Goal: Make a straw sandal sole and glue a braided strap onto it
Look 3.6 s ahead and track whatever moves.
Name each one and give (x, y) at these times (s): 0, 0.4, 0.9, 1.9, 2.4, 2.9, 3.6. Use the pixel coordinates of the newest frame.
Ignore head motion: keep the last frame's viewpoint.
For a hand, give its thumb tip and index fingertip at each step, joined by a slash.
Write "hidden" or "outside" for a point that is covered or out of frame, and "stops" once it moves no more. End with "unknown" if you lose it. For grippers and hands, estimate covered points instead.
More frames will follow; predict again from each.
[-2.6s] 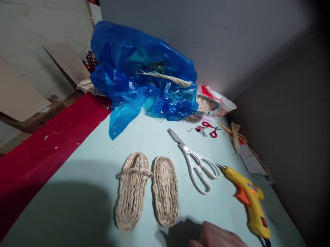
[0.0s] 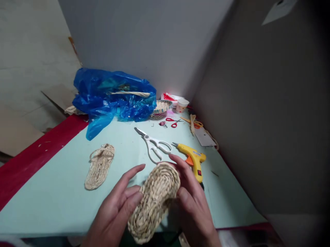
woven straw sole without strap: (154, 202) (157, 206) (157, 211) (155, 198) (147, 186) (143, 173) (136, 175)
left hand: (146, 184)/(143, 168) (166, 201)/(150, 193) (145, 201)/(141, 205) (131, 193)/(132, 200) (131, 174)/(133, 162) (103, 175)/(110, 158) (87, 171)/(87, 155)
right hand: (173, 192)/(169, 160) (184, 198)/(164, 178) (161, 200)/(163, 168) (145, 181)/(140, 180) (147, 163)/(144, 162) (134, 152)/(135, 150) (125, 174)/(125, 153)

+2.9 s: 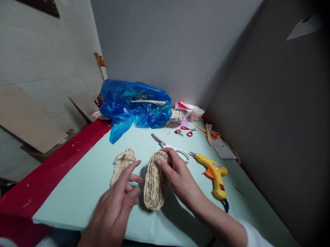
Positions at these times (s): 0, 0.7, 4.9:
woven straw sole without strap: (155, 180) (142, 172) (83, 149)
woven straw sandal with strap: (122, 167) (124, 170) (59, 151)
left hand: (134, 178)/(136, 163) (113, 173)/(112, 158) unknown
right hand: (158, 159)/(157, 157) (147, 179)/(146, 158) unknown

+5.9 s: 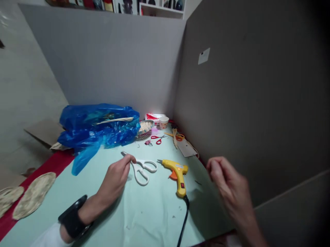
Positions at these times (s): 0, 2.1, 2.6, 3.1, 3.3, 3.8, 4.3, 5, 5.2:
large white scissors: (138, 167) hidden (122, 163) stops
long pale corn husk strip: (117, 120) (117, 120) (113, 120) (109, 129) (116, 145) (123, 155) (123, 177) (123, 178) (120, 180)
right hand: (209, 163)/(206, 173) (139, 132)/(140, 134) (117, 125)/(117, 120) (108, 128)/(113, 135) (116, 144)/(122, 152) (136, 145)/(130, 151) (126, 162)/(134, 172) (132, 159)/(131, 164) (132, 157)/(133, 167)

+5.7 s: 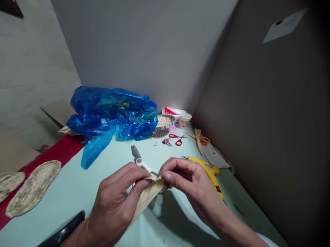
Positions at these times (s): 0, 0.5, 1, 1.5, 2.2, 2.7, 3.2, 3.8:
large white scissors: (142, 165) (142, 165) (142, 175) (144, 170) (150, 176) (171, 159) (161, 182) (162, 187)
long pale corn husk strip: (144, 199) (138, 207) (106, 198) (73, 215) (87, 208) (87, 195) (80, 203) (94, 208)
left hand: (147, 178)/(154, 182) (158, 180)/(155, 191) (135, 154)/(135, 160) (129, 160)/(131, 163) (133, 163)/(135, 167) (127, 159)/(131, 162) (137, 173)/(137, 186) (139, 182)/(135, 207)
right hand: (160, 172)/(162, 181) (158, 178)/(155, 183) (152, 178)/(153, 173) (152, 181)/(147, 168) (162, 180)/(157, 175) (180, 169)/(177, 154) (175, 189)/(162, 170) (181, 190)/(161, 179)

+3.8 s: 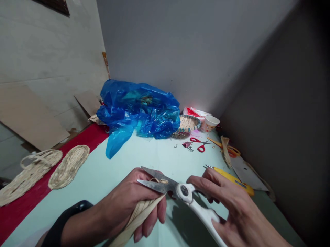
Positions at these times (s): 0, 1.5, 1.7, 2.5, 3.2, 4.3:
large white scissors: (192, 199) (177, 166) (170, 157) (182, 178) stops
long pale corn husk strip: (137, 218) hidden hidden (80, 200) (152, 206) (162, 185)
right hand: (211, 207)/(188, 189) (187, 181)/(183, 170) (175, 168)/(169, 161) outside (167, 164)/(171, 172) (177, 160)/(179, 166)

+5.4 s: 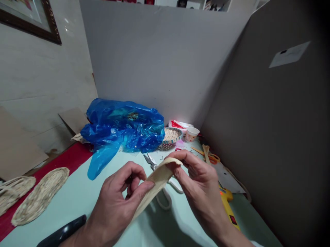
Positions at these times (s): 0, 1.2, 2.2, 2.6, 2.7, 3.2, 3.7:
long pale corn husk strip: (151, 189) (165, 162) (156, 161) (154, 158) (146, 169) (141, 183) (147, 173)
left hand: (151, 178)/(144, 185) (153, 174)/(151, 186) (151, 175)/(148, 181) (152, 175)/(150, 177) (149, 171)/(144, 167) (146, 169)/(147, 162) (147, 171)/(150, 156)
right hand: (171, 162)/(167, 166) (157, 168)/(158, 173) (145, 196)/(146, 179) (149, 193)/(150, 189) (150, 204)/(151, 202) (149, 176)/(152, 170) (152, 173)/(151, 158)

